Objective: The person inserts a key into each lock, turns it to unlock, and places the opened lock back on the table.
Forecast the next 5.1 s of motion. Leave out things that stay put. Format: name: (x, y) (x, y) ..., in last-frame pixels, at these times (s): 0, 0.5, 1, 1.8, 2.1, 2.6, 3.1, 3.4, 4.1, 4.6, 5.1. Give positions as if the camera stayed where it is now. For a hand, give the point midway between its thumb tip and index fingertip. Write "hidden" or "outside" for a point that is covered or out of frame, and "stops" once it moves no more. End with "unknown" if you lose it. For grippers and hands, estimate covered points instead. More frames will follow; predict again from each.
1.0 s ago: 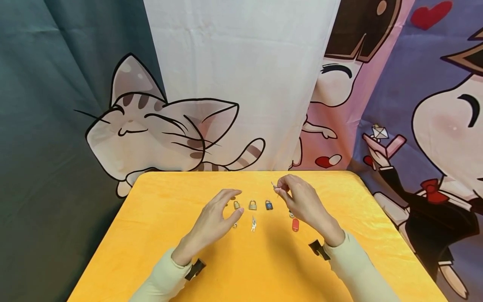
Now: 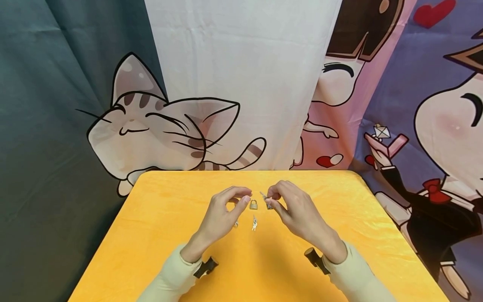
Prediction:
small silver keys on a ring: (265, 197) (260, 203) (258, 207) (255, 205) (256, 205) (266, 199) (275, 196) (280, 196) (284, 197) stops
left hand: (251, 197) (256, 203) (257, 205) (255, 204) (256, 204) (255, 194) (261, 190) (265, 189) (271, 193) (274, 199) (273, 204)
right hand: (268, 203) (263, 207) (261, 210) (255, 211) (257, 212) (267, 208) (277, 204) (280, 205) (286, 207) stops

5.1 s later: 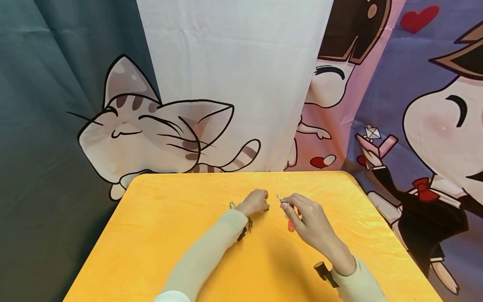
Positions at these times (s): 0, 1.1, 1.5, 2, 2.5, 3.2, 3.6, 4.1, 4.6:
small silver keys on a ring: (280, 199) (280, 200) (280, 200) (279, 201) (279, 199) (279, 193) (275, 193) (270, 190) (260, 193)
smaller blue padlock: (266, 208) (270, 205) (271, 207) (271, 201) (273, 196) (272, 186) (267, 180) (260, 178) (251, 179)
left hand: (267, 205) (268, 211) (270, 211) (274, 203) (276, 198) (276, 187) (269, 182) (259, 179) (247, 178)
right hand: (282, 208) (282, 210) (282, 209) (281, 208) (281, 206) (278, 201) (276, 200) (270, 199) (261, 202)

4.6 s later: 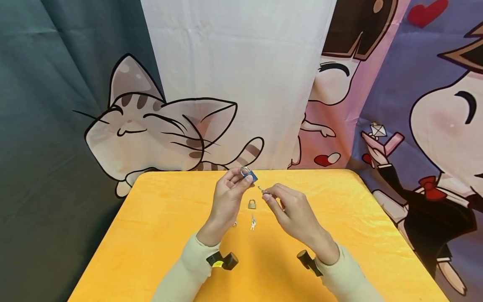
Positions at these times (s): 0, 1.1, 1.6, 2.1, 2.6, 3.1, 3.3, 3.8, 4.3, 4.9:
small silver keys on a ring: (262, 190) (259, 192) (261, 194) (262, 194) (261, 194) (261, 196) (260, 197) (260, 199) (258, 199) (257, 205)
smaller blue padlock: (250, 176) (250, 182) (255, 188) (255, 188) (255, 188) (254, 190) stops
left hand: (250, 176) (248, 183) (253, 189) (257, 192) (256, 193) (256, 194) stops

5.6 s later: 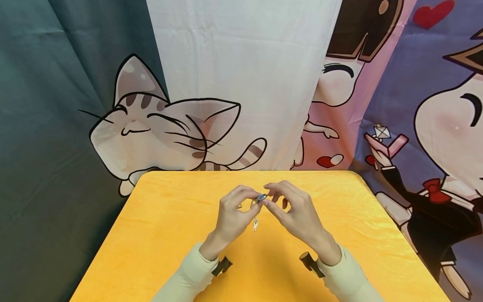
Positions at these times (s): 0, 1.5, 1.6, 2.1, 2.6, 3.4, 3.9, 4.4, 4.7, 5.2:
small silver keys on a ring: hidden hidden hidden hidden hidden (262, 214) (275, 221) (277, 220) stops
smaller blue padlock: (261, 198) (260, 199) (260, 199) (258, 200) (256, 198) (261, 202) (274, 208) (277, 209) stops
left hand: (261, 201) (260, 202) (261, 202) (258, 203) (257, 202) (264, 205) (275, 211) stops
right hand: (264, 197) (272, 202) (272, 203) (271, 201) (276, 192) (286, 199) (290, 202) (292, 202) stops

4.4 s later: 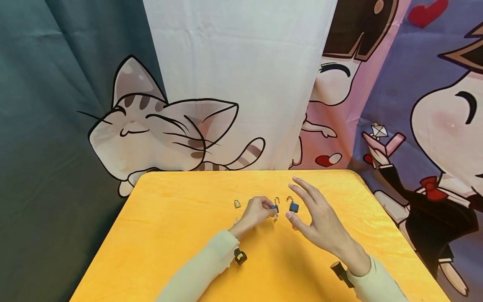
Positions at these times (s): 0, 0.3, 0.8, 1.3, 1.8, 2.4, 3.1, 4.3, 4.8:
left hand: (275, 211) (277, 212) (276, 212) (274, 209) (272, 199) (269, 188) (256, 187) (240, 188) (239, 190)
right hand: (289, 200) (290, 201) (291, 202) (290, 201) (289, 197) (286, 195) (282, 192) (267, 192) (260, 205)

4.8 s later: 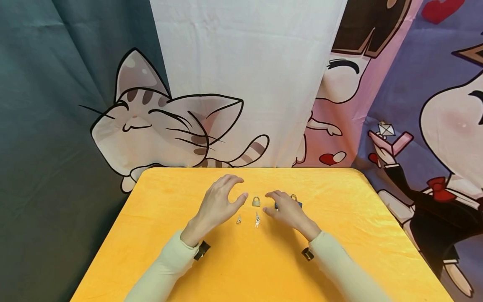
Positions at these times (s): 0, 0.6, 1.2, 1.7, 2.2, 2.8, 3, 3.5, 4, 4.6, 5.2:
longer silver keys on a ring: (257, 221) (257, 221) (258, 220) (259, 219) (258, 216) (263, 205) (265, 202) (270, 193) (270, 192) (265, 197) (262, 202)
left hand: (245, 189) (245, 192) (243, 193) (244, 194) (242, 195) (242, 195) (242, 195) (243, 196) (245, 195) (256, 193) (256, 197)
right hand: (264, 203) (259, 216) (259, 220) (259, 220) (259, 219) (263, 207) (265, 204) (270, 196) (270, 195) (264, 201) (262, 205)

